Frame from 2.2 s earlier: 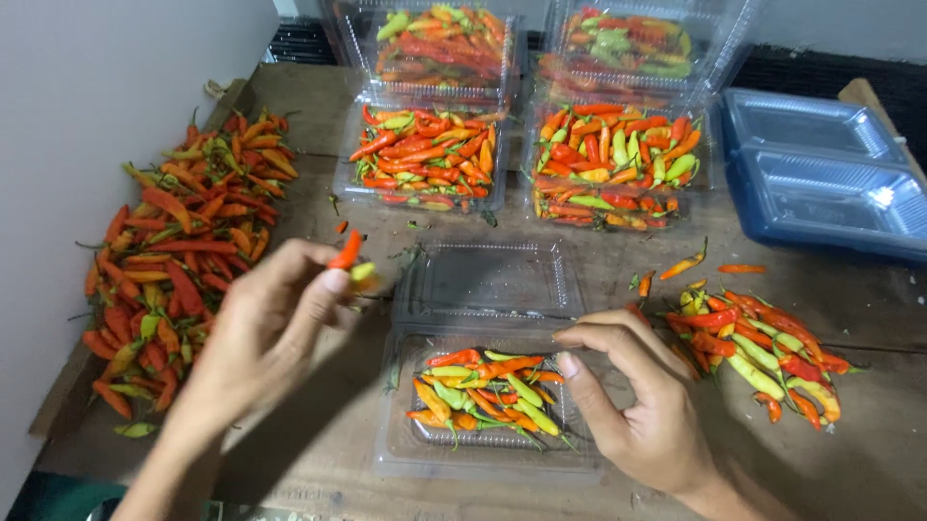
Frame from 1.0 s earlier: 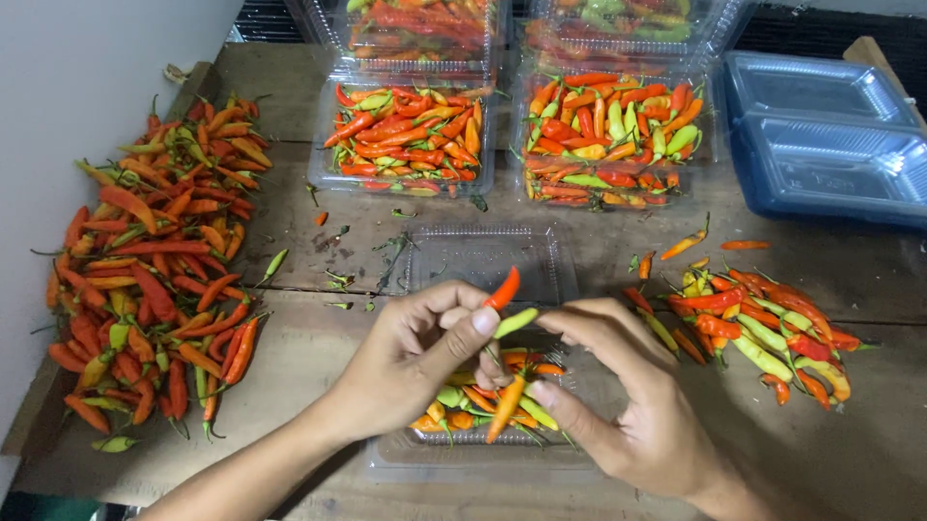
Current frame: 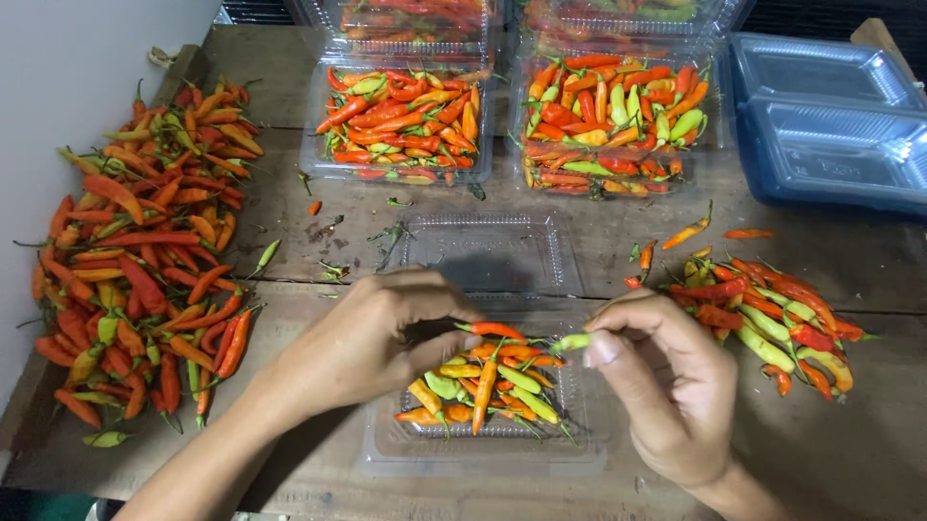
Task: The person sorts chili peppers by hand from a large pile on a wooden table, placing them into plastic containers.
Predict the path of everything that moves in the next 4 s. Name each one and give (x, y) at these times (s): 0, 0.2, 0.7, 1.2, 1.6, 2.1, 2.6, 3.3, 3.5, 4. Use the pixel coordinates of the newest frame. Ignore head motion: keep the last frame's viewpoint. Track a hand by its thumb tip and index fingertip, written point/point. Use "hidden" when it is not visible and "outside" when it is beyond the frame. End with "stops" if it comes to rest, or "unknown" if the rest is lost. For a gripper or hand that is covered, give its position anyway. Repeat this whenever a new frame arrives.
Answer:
bunch of red and orange chilies: hidden hidden hidden hidden hidden hidden (190, 295) (220, 250) (295, 288) (510, 297)
long glossy red chili: hidden hidden hidden hidden hidden hidden hidden hidden (356, 277) (576, 323)
curved orange chili: hidden hidden hidden hidden hidden hidden hidden hidden (318, 320) (520, 339)
long-stemmed orange-red chili: hidden hidden hidden hidden hidden hidden hidden hidden (227, 238) (478, 240)
left hand: (481, 342)/(485, 323) (478, 361)/(464, 354) (459, 388)/(434, 356) (472, 363)/(468, 342) (496, 350)/(470, 338) (286, 376)/(262, 306) (220, 326)/(227, 278) (219, 274)/(214, 241) (277, 251)/(318, 249) (510, 262)/(544, 264)
right hand: (603, 343)/(593, 333) (595, 340)/(588, 332) (525, 381)/(496, 352) (503, 435)/(487, 371) (512, 406)/(510, 365) (508, 418)/(503, 378) (505, 430)/(501, 395) (516, 421)/(509, 393) (511, 420)/(499, 373) (576, 341)/(573, 314)

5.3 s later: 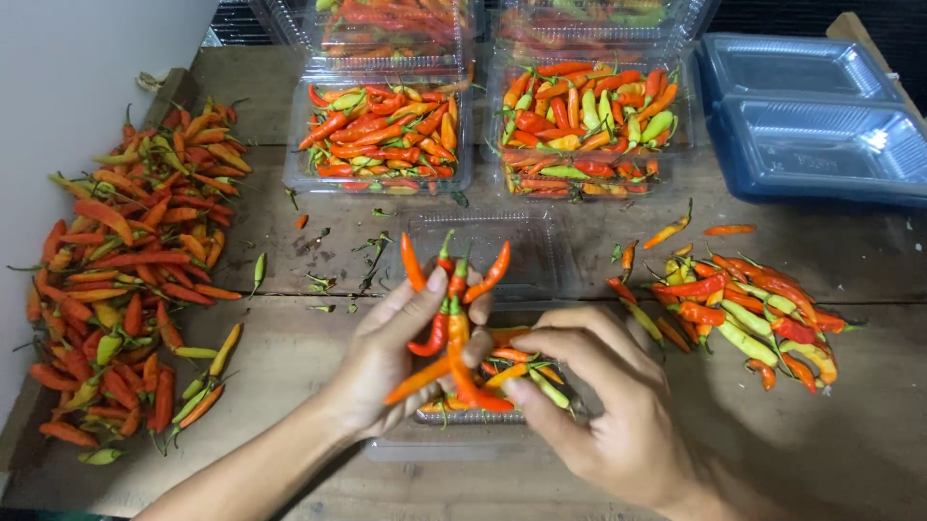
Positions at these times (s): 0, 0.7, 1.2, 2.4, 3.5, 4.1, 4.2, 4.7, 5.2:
bunch of red and orange chilies: (449, 316) (451, 312) (420, 288) (444, 318) (458, 339) (389, 293) stops
long glossy red chili: (488, 402) (488, 402) (488, 402) (488, 402) (488, 402) (488, 402) (472, 426) (473, 426) (452, 398)
curved orange chili: (459, 359) (572, 345) (477, 385) hidden hidden hidden hidden hidden hidden
curved red chili: (433, 337) (451, 338) (418, 314) (438, 340) (533, 351) (482, 385) (477, 389) (472, 388) hidden
long-stemmed orange-red chili: (411, 263) (422, 272) (379, 247) (429, 264) (455, 285) (364, 232) stops
left hand: (442, 280)/(480, 284) (455, 285)/(475, 299) (412, 254)/(446, 268) (449, 288)/(489, 304) (480, 302)/(503, 331) (378, 240)/(414, 265) (381, 239)/(417, 265) stops
right hand: (513, 383)/(516, 343) (601, 334)/(561, 329) (494, 396)/(481, 354) (538, 339)/(531, 324) (597, 344)/(594, 333) (498, 375)/(532, 368) (498, 399)/(520, 381) (495, 454)/(503, 408) (483, 438)/(501, 435)

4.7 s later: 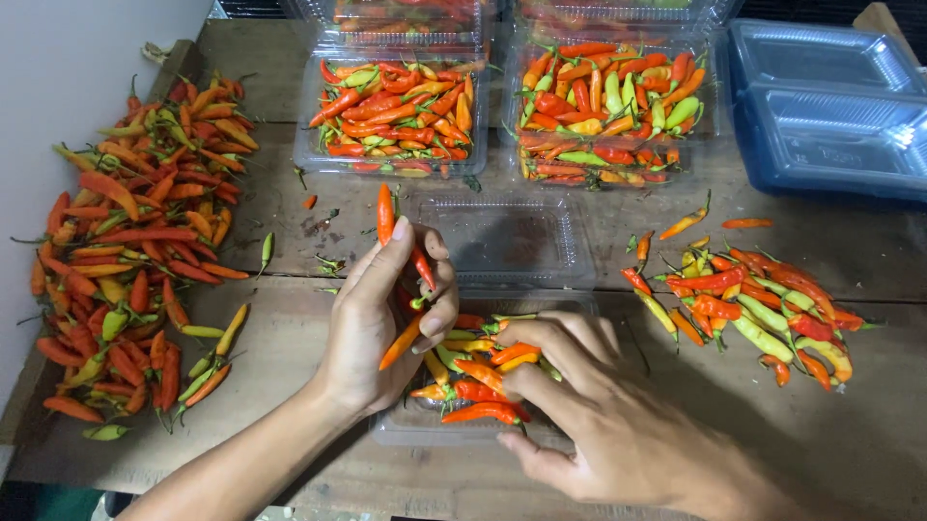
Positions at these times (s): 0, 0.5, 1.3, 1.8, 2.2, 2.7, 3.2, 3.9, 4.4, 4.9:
bunch of red and orange chilies: (406, 278) (402, 275) (398, 266) (480, 310) (484, 319) (449, 311) (460, 319) (439, 344) (469, 297) (455, 307)
long glossy red chili: (482, 412) (463, 384) (482, 393) (511, 400) stops
long-stemmed orange-red chili: (385, 214) (382, 213) (378, 209) (483, 293) (488, 303) (481, 259) (517, 302) (562, 303) (579, 287) (586, 291)
left hand: (403, 224)/(438, 254) (400, 222)/(433, 253) (395, 217)/(427, 246) (502, 311)/(535, 291) (511, 328)/(544, 277) (455, 271)/(484, 286) (507, 318)/(511, 297) (436, 317)/(488, 282) (495, 313)/(479, 285) (495, 319)/(448, 317)
right hand: (504, 441)/(513, 396) (495, 426)/(512, 423) (491, 411)/(496, 369) (528, 373)/(538, 332) (555, 342)/(557, 316) (565, 321)/(564, 335) (536, 348)/(530, 338) (604, 309)/(588, 301) (620, 279)/(610, 319) (627, 282)/(614, 313)

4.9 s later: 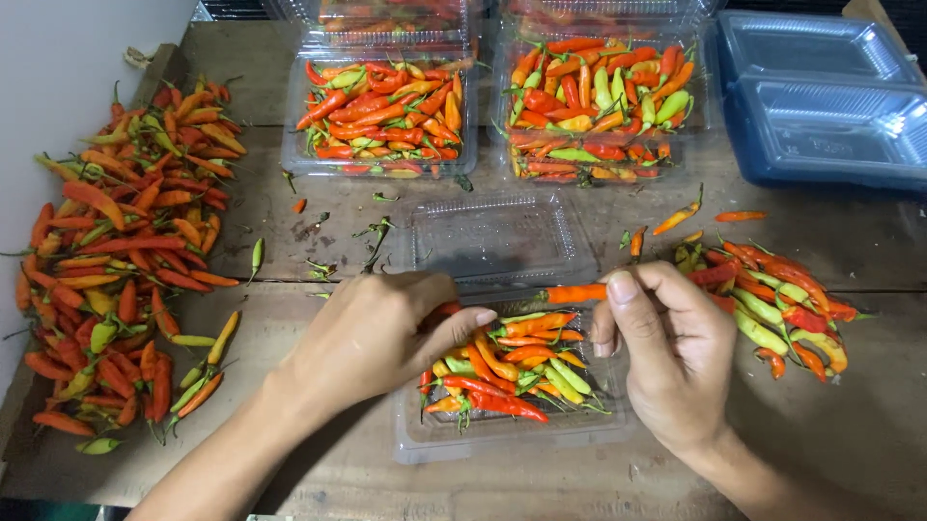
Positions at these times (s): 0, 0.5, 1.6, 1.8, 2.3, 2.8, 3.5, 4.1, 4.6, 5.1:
long-stemmed orange-red chili: (577, 294) (573, 285) (584, 281) (568, 291) (537, 327) (544, 321) (527, 346) (536, 346) stops
handful of mixed chilies: hidden hidden hidden hidden hidden hidden hidden hidden (92, 209) (21, 135)
left hand: (486, 324)/(439, 322) (415, 317)/(475, 299) (479, 333)/(505, 309) (460, 346)/(493, 307) (502, 340)/(522, 310) (487, 335)/(495, 273) (481, 297)/(454, 301) (169, 242)/(81, 155) (171, 230)/(140, 188) (55, 143)/(36, 146)
right hand: (617, 284)/(606, 315) (609, 288)/(598, 277) (589, 302)/(607, 281) (574, 313)/(584, 285) (567, 327)/(551, 323) (542, 335)/(535, 315) (519, 360)/(514, 339) (532, 355)/(523, 314) (533, 357)/(524, 313) (533, 353)/(521, 326)

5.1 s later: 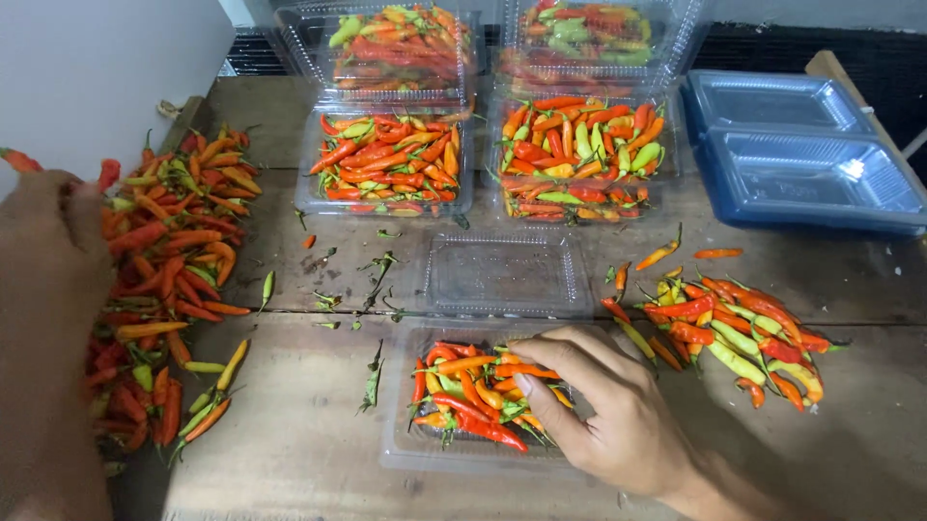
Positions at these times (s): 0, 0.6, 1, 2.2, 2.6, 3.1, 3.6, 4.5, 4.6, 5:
handful of mixed chilies: (70, 181) (89, 221) (318, 275) (468, 333) (453, 324) (406, 293) (415, 303) (419, 320) (418, 320) (418, 328)
yellow-orange chili: hidden hidden hidden hidden (484, 359) (505, 347) (516, 340) (537, 328) (536, 329) (530, 338)
short orange chili: hidden hidden hidden hidden hidden (401, 259) (417, 268) (433, 293) stops
left hand: (98, 187)/(81, 190) (46, 184)/(60, 203) (284, 186)/(315, 209) (425, 275)/(462, 297) (410, 264)/(444, 293) (380, 243)/(414, 268) (378, 251)/(409, 267) (403, 260)/(430, 282) (402, 259)/(427, 282) (421, 296)/(424, 279)
right hand: (523, 379)/(512, 354) (518, 384)/(506, 366) (515, 390)/(498, 355) (495, 406)/(488, 374) (491, 394)/(480, 376) (528, 373)/(518, 360) (536, 363)/(544, 295) (548, 344)/(543, 317) (548, 347)/(542, 319) (538, 356)/(539, 336)

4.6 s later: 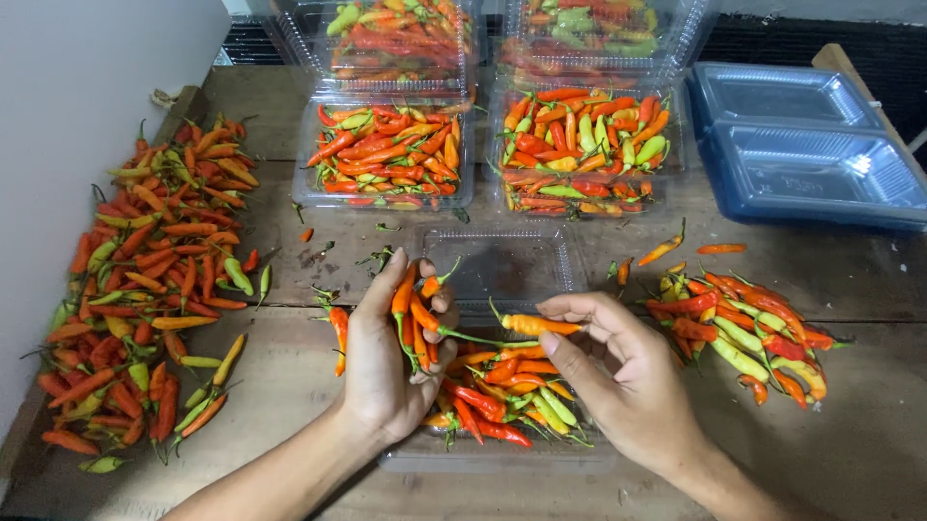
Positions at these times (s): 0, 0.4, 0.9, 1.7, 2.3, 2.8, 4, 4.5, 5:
handful of mixed chilies: (416, 314) (416, 322) (445, 337) (445, 340) (310, 294) hidden (406, 343) (443, 387) (428, 372)
blemished orange-red chili: (339, 334) (339, 334) (339, 334) (339, 334) (339, 334) (335, 313) (525, 344) hidden hidden
yellow-orange chili: (536, 324) (530, 333) (511, 368) (524, 368) (524, 368) (524, 368) hidden hidden hidden
short orange chili: (430, 287) (433, 286) (483, 303) (547, 325) (523, 346) (524, 347) hidden hidden hidden
left hand: (400, 252)/(425, 275) (419, 289)/(421, 272) (466, 299)/(477, 279) (471, 299)/(474, 292) (354, 283)/(334, 256) (342, 328)/(307, 333) (453, 319)/(472, 315) (496, 380)/(542, 338) (447, 334)/(479, 311)
right hand: (548, 342)/(542, 314) (538, 351)/(538, 331) (531, 349)/(540, 357) (585, 324)/(569, 312) (547, 347)/(535, 333) (550, 347)/(537, 333) (532, 351)/(529, 332) (549, 346)/(545, 349) (653, 286)/(659, 257)

